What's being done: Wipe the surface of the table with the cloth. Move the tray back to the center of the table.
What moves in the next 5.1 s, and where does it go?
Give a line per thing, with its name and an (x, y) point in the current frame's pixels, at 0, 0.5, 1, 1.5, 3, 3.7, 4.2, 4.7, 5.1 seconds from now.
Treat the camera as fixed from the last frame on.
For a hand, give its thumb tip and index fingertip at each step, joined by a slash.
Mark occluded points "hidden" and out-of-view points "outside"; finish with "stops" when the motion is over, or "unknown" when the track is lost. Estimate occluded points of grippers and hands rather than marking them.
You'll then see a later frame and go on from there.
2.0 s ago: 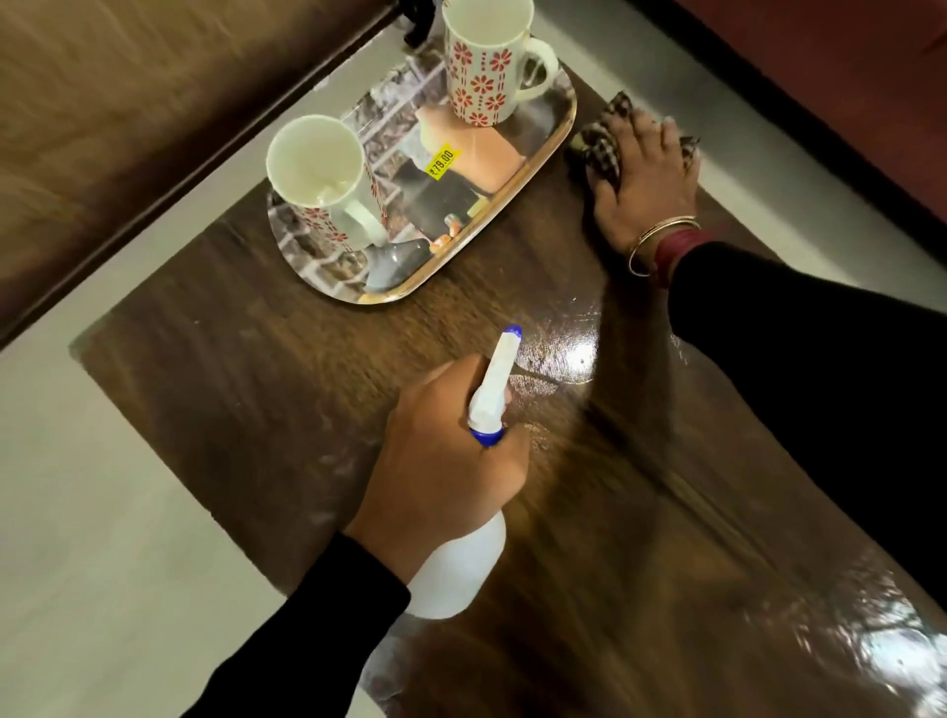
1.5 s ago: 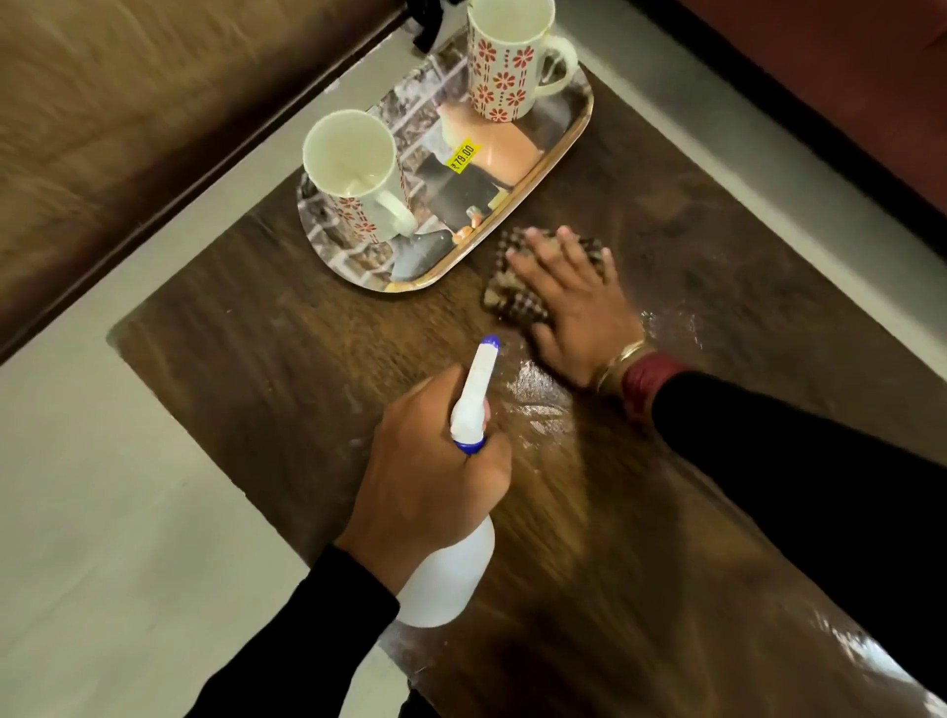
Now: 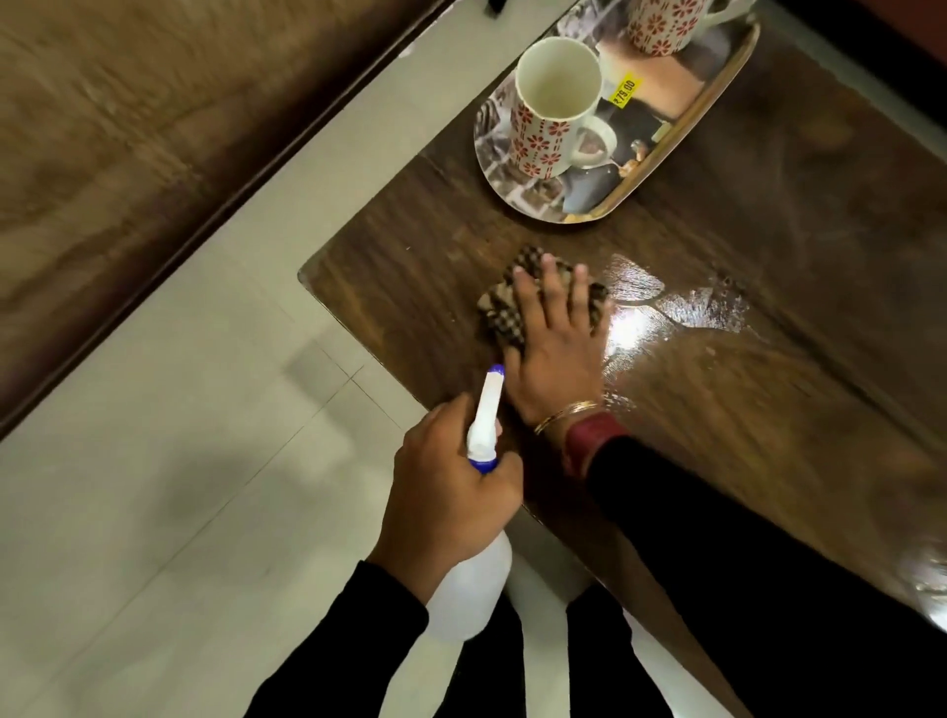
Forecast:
white spray bottle with blue nozzle: (473, 533) (431, 480) (413, 393) (351, 397) (448, 298) (434, 313) stops
checkered cloth: (539, 302) (505, 281) (499, 266) (421, 187) (550, 378) (547, 367) (574, 390) stops
printed serving tray: (616, 95) (616, 95) (616, 95) (616, 95) (616, 95) (616, 95) (616, 95) (609, 95) (651, 128)
white mug with red flowers: (555, 107) (555, 107) (555, 107) (555, 107) (555, 107) (555, 107) (555, 107) (542, 117) (583, 130)
white mug with red flowers: (669, 18) (669, 18) (669, 18) (669, 18) (669, 18) (669, 18) (669, 18) outside (771, 6)
left hand: (515, 446)/(498, 415) (468, 394)/(459, 359) (431, 307)/(426, 300) (373, 312)/(362, 302) (464, 274)/(462, 203) (457, 423)/(386, 380) (604, 256)/(581, 247) (545, 207)/(514, 210) (562, 222)/(535, 211)
right hand: (508, 344)/(521, 275) (474, 329)/(487, 255) (471, 309)/(486, 232) (391, 229)/(410, 160) (492, 402)/(526, 340) (528, 387)/(572, 313) (761, 85)/(788, 74) (733, 50)/(729, 40) (786, 109)/(790, 93)

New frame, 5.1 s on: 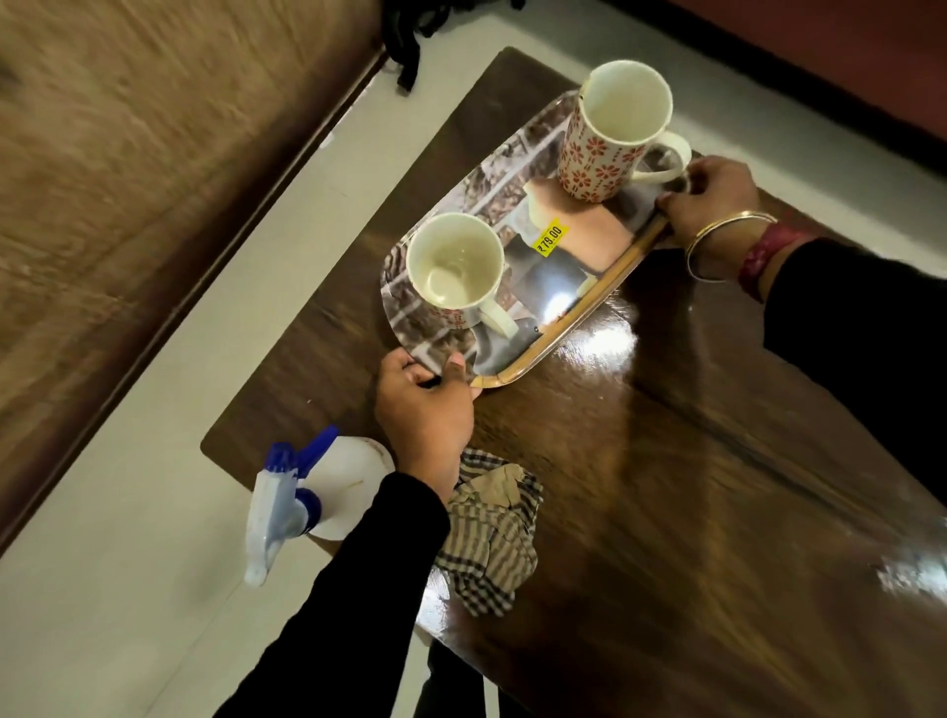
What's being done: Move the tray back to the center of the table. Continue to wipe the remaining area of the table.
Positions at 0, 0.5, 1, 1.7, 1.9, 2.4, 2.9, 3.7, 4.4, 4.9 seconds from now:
white spray bottle with blue nozzle: (323, 496) (323, 496) (323, 496) (323, 496) (323, 496) (323, 496) (323, 496) (353, 481) (336, 480) (348, 392)
checkered cloth: (485, 530) (485, 530) (485, 530) (485, 530) (485, 530) (485, 530) (469, 508) (512, 286) (473, 210) (575, 195)
printed serving tray: (536, 240) (743, 387) (843, 507) (830, 499) stops
white mug with red flowers: (457, 269) (697, 364) (855, 448) (841, 465) stops
white mug with red flowers: (614, 132) outside outside outside outside hidden hidden hidden hidden hidden
left hand: (456, 357)/(429, 347) (620, 423)/(610, 394) (762, 458)/(789, 441) (753, 472)/(722, 435) (711, 525)/(699, 491) (503, 492)/(502, 466) (417, 554)/(393, 583) (377, 421)/(370, 402) (368, 392)/(366, 373) (384, 292)/(384, 287)
right hand: (663, 205)/(662, 191) (905, 464)/(918, 459) outside outside (818, 690)/(864, 712) (578, 520)/(603, 506) (422, 541)/(473, 472) (456, 292)/(513, 252) (414, 225)/(454, 190) (525, 203)/(570, 177)

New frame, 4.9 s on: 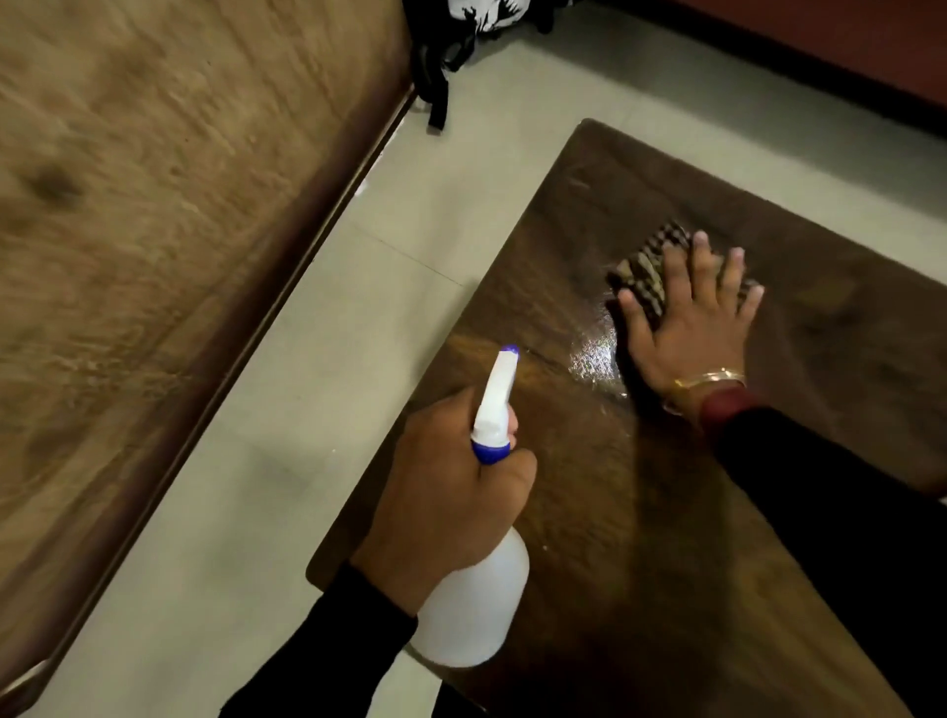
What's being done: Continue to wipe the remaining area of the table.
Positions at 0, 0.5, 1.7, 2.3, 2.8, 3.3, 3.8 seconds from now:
white spray bottle with blue nozzle: (476, 540) (479, 513) (526, 391) (499, 428) (491, 477) (495, 545) (463, 587)
checkered cloth: (675, 278) (631, 429) (611, 316) (511, 224) (567, 247) (817, 254) (594, 488)
left hand: (522, 451)/(511, 433) (535, 422)/(524, 406) (603, 295)/(580, 288) (563, 336)/(554, 309) (554, 393)/(538, 358) (570, 478)/(560, 434) (543, 531)/(532, 502)
right hand: (624, 294)/(664, 256) (611, 479)/(622, 404) (582, 348)/(588, 290) (511, 260)/(502, 213) (534, 302)/(547, 254) (764, 245)/(818, 240) (562, 537)/(587, 496)

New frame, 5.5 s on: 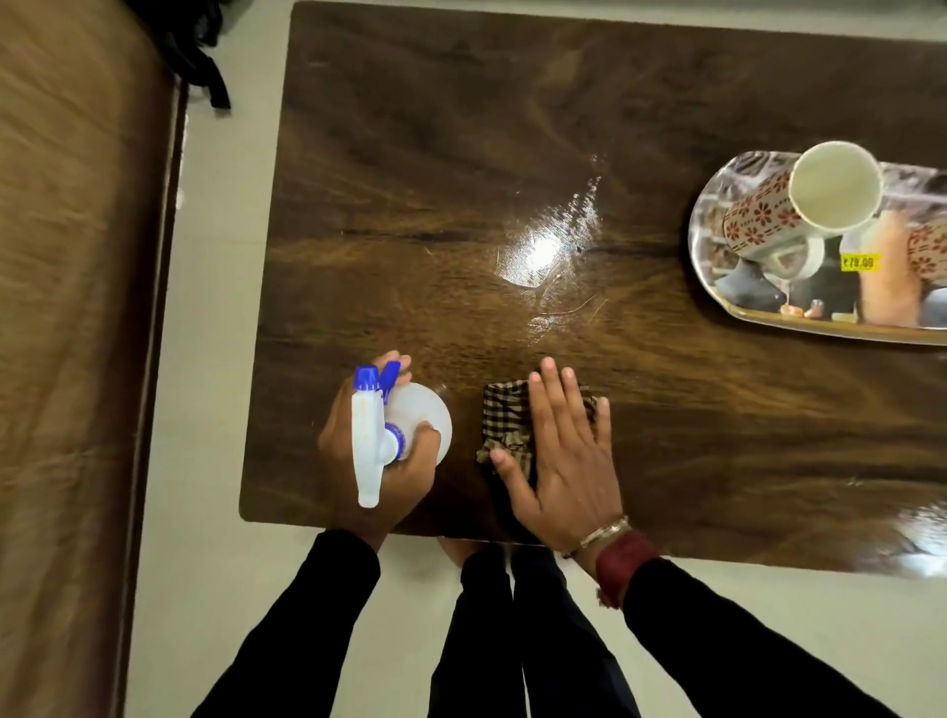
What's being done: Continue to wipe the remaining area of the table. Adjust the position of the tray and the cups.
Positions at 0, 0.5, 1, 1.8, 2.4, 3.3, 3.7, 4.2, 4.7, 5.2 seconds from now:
checkered cloth: (525, 426) (523, 427) (577, 425) stops
printed serving tray: (846, 249) (846, 249) (846, 249) (842, 257) (769, 302) (847, 291) stops
white mug with red flowers: (806, 203) (806, 203) (806, 203) (771, 210) (681, 272) (769, 254) (762, 264) (767, 262) (769, 257) (752, 259)
white mug with red flowers: (929, 249) (929, 249) (929, 249) (932, 255) (882, 289) outside outside outside outside (933, 286)
right hand: (500, 443)/(538, 375) (502, 452)/(542, 378) (847, 391)/(857, 379) outside (897, 295)/(931, 281) outside (931, 297)/outside (909, 281)/outside (906, 277)/outside (863, 362)/outside

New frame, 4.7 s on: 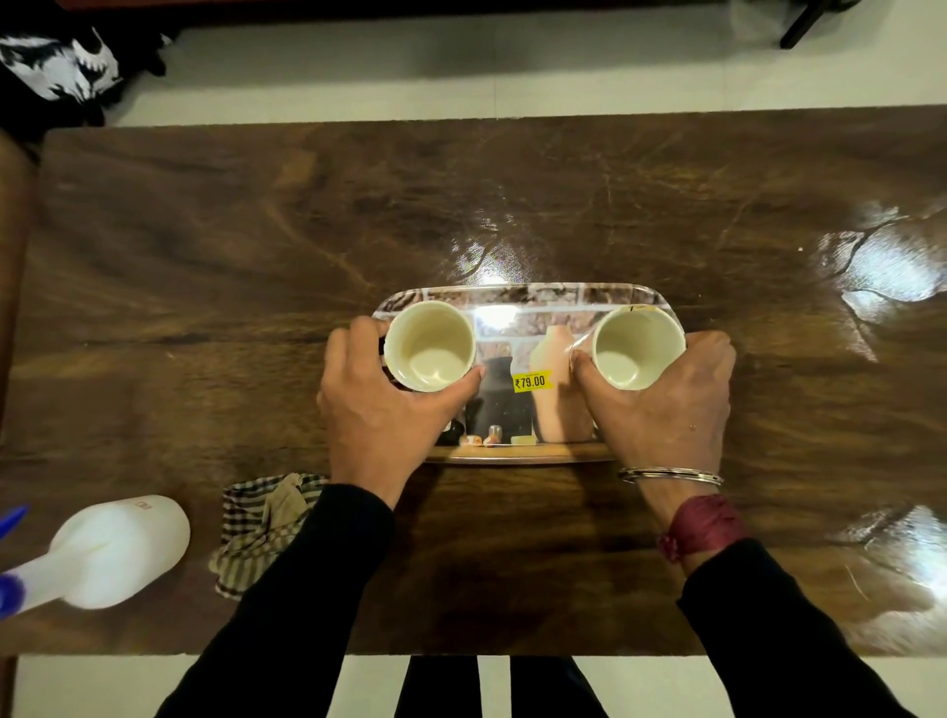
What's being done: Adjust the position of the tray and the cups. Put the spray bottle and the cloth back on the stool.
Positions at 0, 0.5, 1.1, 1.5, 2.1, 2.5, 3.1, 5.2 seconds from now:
left hand: (481, 371)/(399, 338) (488, 416)/(375, 349) (477, 425)/(390, 349) (473, 423)/(388, 344) (389, 427)/(342, 379) (367, 387)/(358, 367) (334, 398)/(328, 389) unknown
right hand: (576, 353)/(671, 345) (565, 437)/(675, 357) (579, 421)/(678, 340) (586, 418)/(667, 340) (702, 415)/(731, 381) (678, 371)/(677, 365) (688, 411)/(692, 426) unknown

